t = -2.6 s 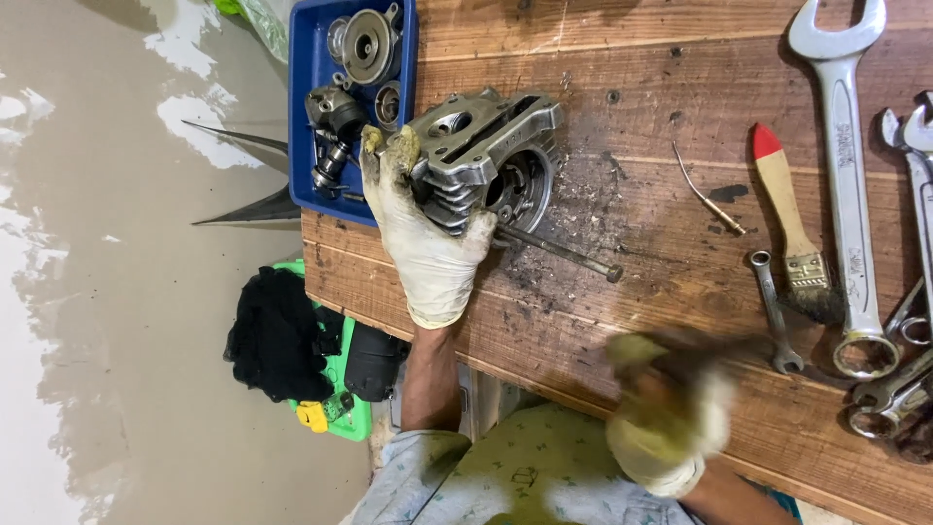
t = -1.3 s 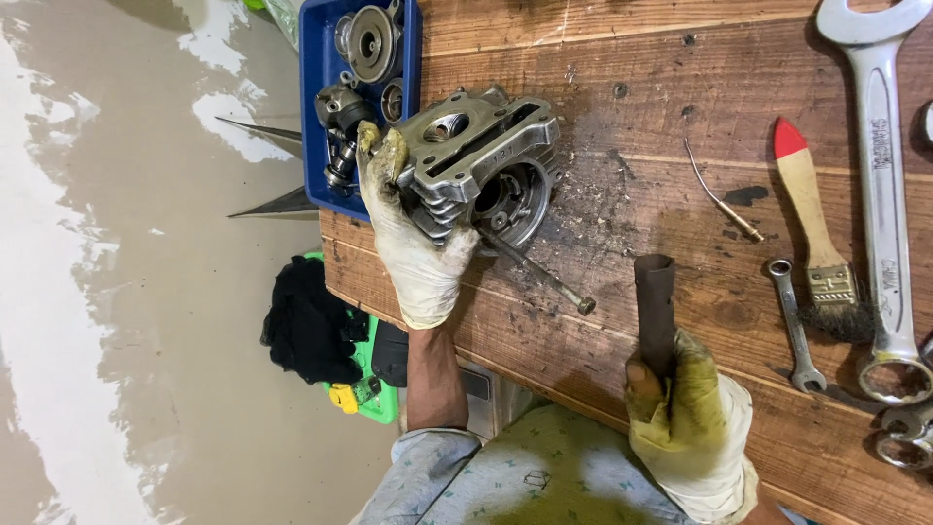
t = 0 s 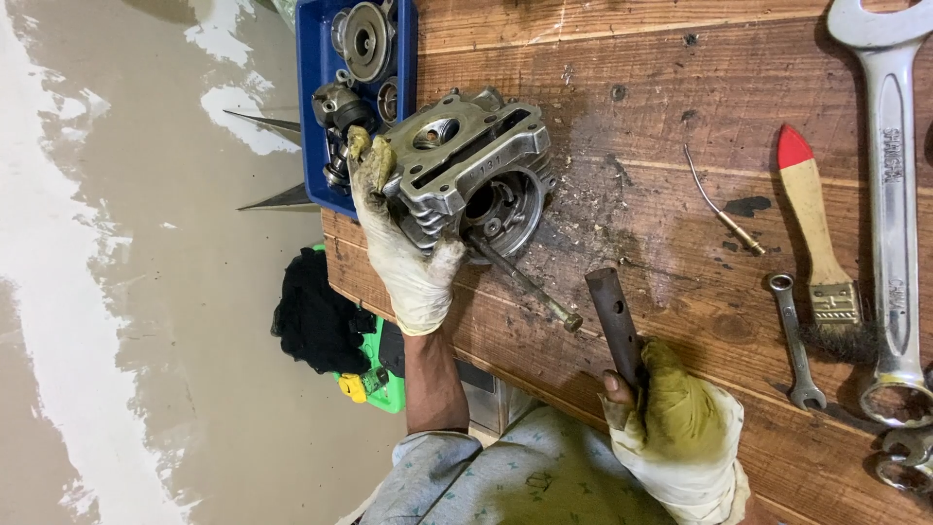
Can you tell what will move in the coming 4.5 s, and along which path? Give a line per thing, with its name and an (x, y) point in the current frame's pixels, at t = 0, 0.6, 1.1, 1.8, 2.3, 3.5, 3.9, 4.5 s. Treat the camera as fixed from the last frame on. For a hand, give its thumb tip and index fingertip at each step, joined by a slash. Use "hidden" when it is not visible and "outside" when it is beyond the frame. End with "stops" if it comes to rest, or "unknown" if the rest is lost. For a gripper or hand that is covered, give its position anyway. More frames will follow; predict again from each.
metal cylinder head with long bolt: (469, 172) (468, 171) (469, 171) (469, 172) (468, 171) (485, 190) (507, 187) (501, 194)
dark tubular socket wrench: (617, 332) (614, 330) (612, 329) (609, 329) (607, 329) (640, 331) hidden hidden
left hand: (456, 244)/(381, 156) (455, 244)/(382, 156) (457, 238)/(379, 157) (457, 237)/(379, 157) (458, 224)/(379, 155) (424, 238)/(404, 124) (449, 222)/(423, 93) (422, 228)/(442, 87)
right hand: (658, 353)/(628, 354) (638, 373)/(637, 348) (653, 354)/(637, 348) (651, 352)/(636, 347) (629, 376)/(627, 346) (638, 364)/(650, 350) unknown

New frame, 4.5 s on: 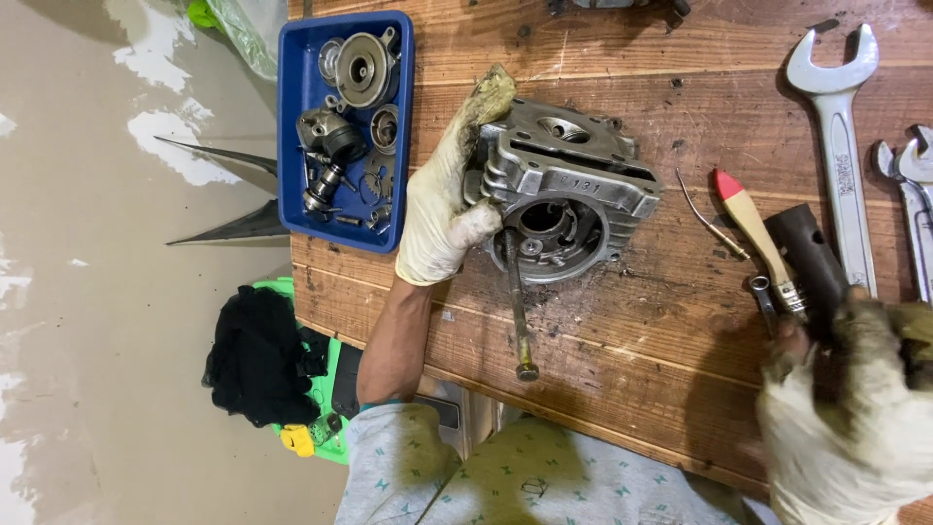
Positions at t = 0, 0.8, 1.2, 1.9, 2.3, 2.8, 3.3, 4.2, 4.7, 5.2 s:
metal cylinder head with long bolt: (561, 190) (541, 177) (550, 181) stops
left hand: (494, 220)/(495, 96) (456, 217)/(471, 102) (456, 232)/(477, 112) (472, 231)/(474, 149) (485, 205)/(475, 153) (476, 178)/(471, 144) (484, 180)/(475, 143) (485, 185)/(479, 141) (492, 197)/(481, 135) (489, 192)/(479, 138)

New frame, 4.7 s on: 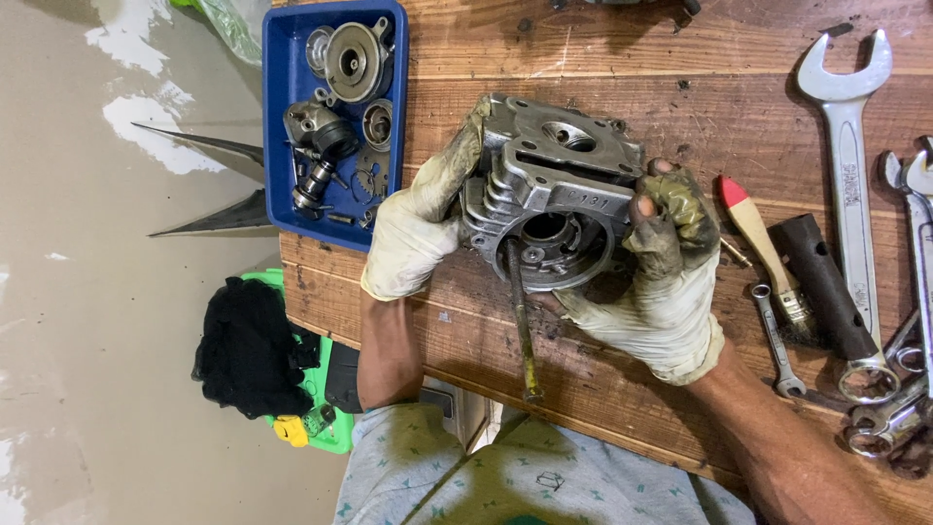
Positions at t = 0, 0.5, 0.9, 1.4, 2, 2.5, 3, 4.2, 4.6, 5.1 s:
left hand: (494, 207)/(483, 143) (492, 203)/(482, 148) (495, 184)/(486, 147) (487, 182)/(484, 144) (489, 184)/(486, 145) (486, 185)/(483, 142) (491, 189)/(483, 140) (484, 222)/(483, 146) (481, 205)/(482, 146) (489, 187)/(484, 146)

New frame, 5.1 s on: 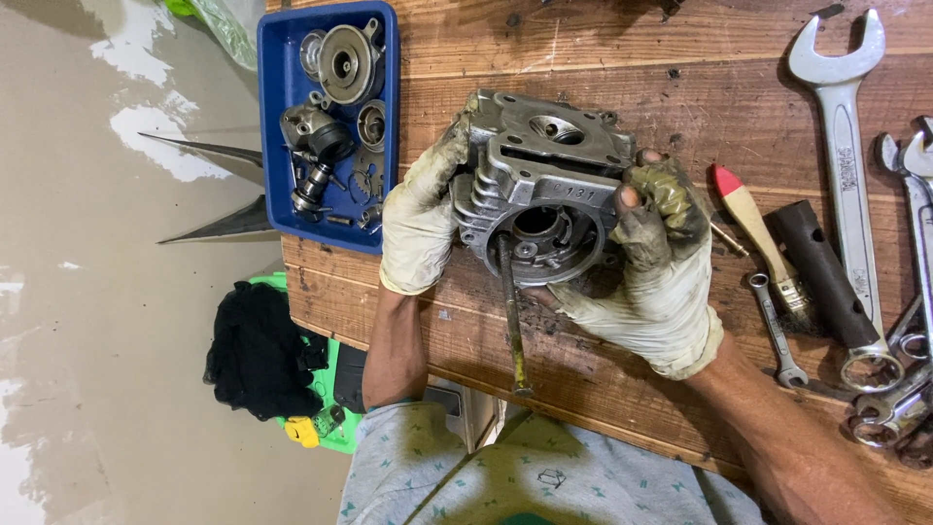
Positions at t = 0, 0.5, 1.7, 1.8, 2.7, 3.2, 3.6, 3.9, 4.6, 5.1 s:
left hand: (478, 183)/(471, 142) (477, 175)/(470, 142) (481, 188)/(471, 139) (473, 179)/(471, 139) (469, 179)/(468, 140) (477, 203)/(467, 141) (472, 195)/(465, 145) (475, 186)/(469, 145) (471, 176)/(468, 143) (466, 177)/(465, 146)

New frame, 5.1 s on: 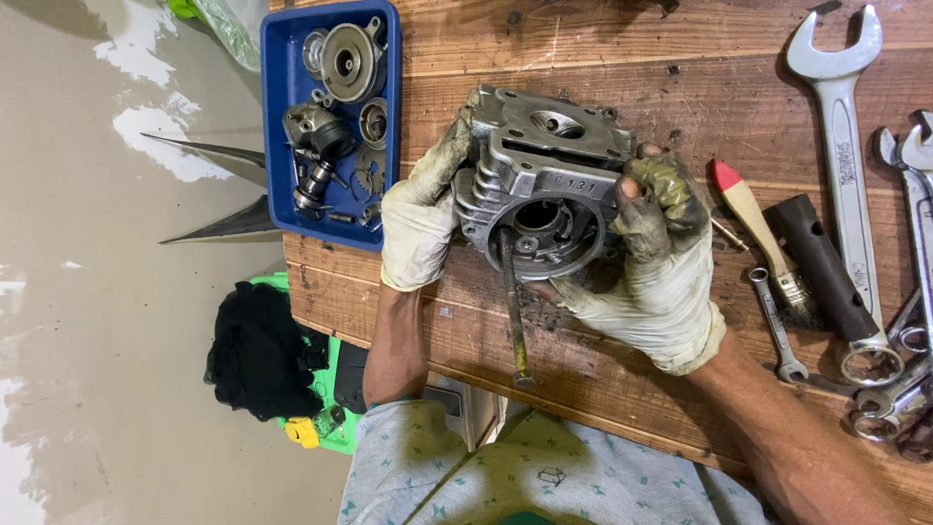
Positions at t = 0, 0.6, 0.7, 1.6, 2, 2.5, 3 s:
left hand: (468, 174)/(467, 143) (471, 174)/(469, 137) (470, 176)/(469, 137) (481, 199)/(469, 132) (476, 207)/(467, 139) (474, 187)/(468, 137) (474, 173)/(467, 143)

